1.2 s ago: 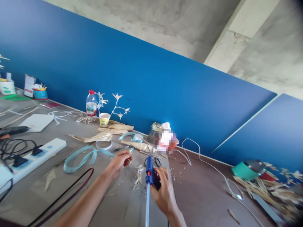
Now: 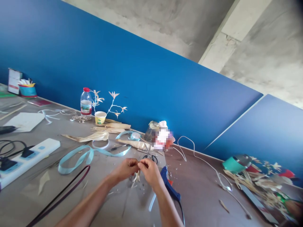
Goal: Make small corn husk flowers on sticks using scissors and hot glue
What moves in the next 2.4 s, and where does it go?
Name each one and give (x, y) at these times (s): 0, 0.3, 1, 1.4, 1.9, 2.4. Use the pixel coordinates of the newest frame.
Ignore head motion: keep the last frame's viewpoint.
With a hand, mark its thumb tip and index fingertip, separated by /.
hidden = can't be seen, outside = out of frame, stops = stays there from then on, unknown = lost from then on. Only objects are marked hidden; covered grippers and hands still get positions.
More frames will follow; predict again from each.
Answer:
small corn husk flower: (138, 163) (140, 167) (138, 154) (139, 156) (138, 162) (137, 158)
left hand: (141, 167)/(138, 171) (136, 163)/(138, 167) (136, 157)/(135, 159) (141, 163)/(140, 165) (140, 165)/(144, 168) (139, 162)/(140, 165)
right hand: (140, 164)/(138, 166) (145, 161)/(145, 163) (160, 156)/(160, 159) stops

